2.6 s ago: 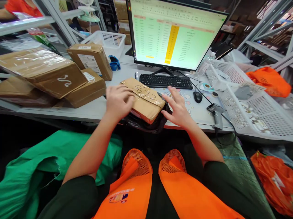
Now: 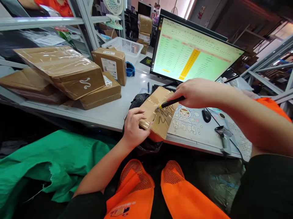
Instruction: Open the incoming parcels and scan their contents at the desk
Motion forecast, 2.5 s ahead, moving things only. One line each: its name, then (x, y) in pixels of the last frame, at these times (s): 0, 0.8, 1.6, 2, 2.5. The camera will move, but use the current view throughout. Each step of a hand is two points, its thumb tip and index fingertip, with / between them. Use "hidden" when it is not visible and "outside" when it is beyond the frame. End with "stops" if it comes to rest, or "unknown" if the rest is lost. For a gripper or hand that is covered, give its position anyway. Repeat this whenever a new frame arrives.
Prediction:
cardboard box with handwritten number: (158, 113) (164, 119) (158, 115) (159, 116) (156, 117)
black and yellow utility knife: (172, 102) (182, 96) (204, 94) (189, 123) hidden
left hand: (151, 121)/(146, 119) (155, 126)/(151, 126) (148, 123)/(144, 117) (150, 122)/(150, 116) (125, 96)/(128, 107)
right hand: (178, 100)/(167, 100) (190, 94)/(180, 94) (203, 97)/(202, 99) (183, 115)/(181, 106) (185, 106)/(179, 111)

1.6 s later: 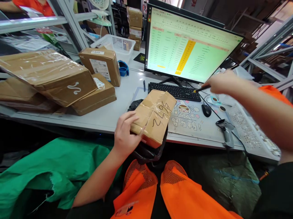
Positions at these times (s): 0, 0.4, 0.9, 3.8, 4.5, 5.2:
cardboard box with handwritten number: (154, 117) (156, 117) (153, 117) (155, 129) (156, 127) (119, 98)
black and yellow utility knife: (202, 88) (188, 121) hidden hidden hidden (186, 125)
flat white sachet: hidden hidden hidden (150, 126) (148, 128) (163, 116)
left hand: (144, 126)/(139, 120) (147, 124)/(146, 118) (117, 99)/(123, 110) (150, 158)/(143, 158) (151, 153)/(141, 152) (119, 113)/(106, 115)
right hand: (201, 91)/(201, 93) (182, 112)/(179, 103) (183, 103)/(177, 109) (154, 118)/(152, 112) (156, 127)/(152, 125) unknown

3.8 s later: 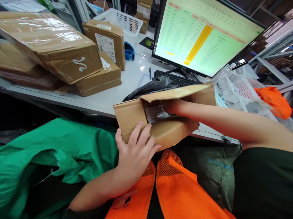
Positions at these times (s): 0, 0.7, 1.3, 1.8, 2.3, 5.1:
cardboard box with handwritten number: (163, 116) (164, 114) (127, 80) stops
flat white sachet: (156, 113) (152, 115) (165, 104) (176, 95) (169, 91) (163, 99)
left hand: (157, 141)/(151, 140) (158, 136)/(149, 135) (128, 95)/(114, 96) (185, 94)/(178, 94) (176, 87)/(175, 85) (187, 102)/(189, 96)
right hand: (160, 106)/(157, 100) (161, 115)/(156, 112) unknown

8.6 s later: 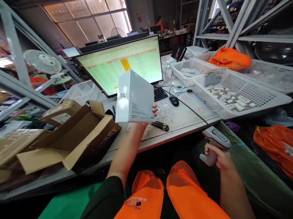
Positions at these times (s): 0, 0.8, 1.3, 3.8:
white and pink beauty product box: (135, 97) (125, 132) (126, 134) hidden
grey barcode scanner: (215, 144) (199, 114) (193, 108) (193, 108)
left hand: (143, 98)/(151, 99) (116, 136)/(123, 130) (126, 144)/(121, 143) unknown
right hand: (205, 144)/(209, 150) (192, 113)/(195, 112) (156, 103)/(157, 100) (144, 99)/(146, 95)

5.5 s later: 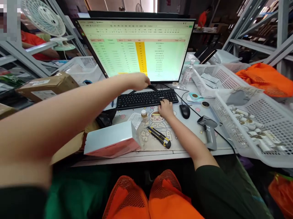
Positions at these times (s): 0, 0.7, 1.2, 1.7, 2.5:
left hand: (141, 81)/(135, 83) (158, 96)/(157, 90) (158, 97)/(158, 91) (159, 96)/(158, 89) (35, 189)/(42, 168)

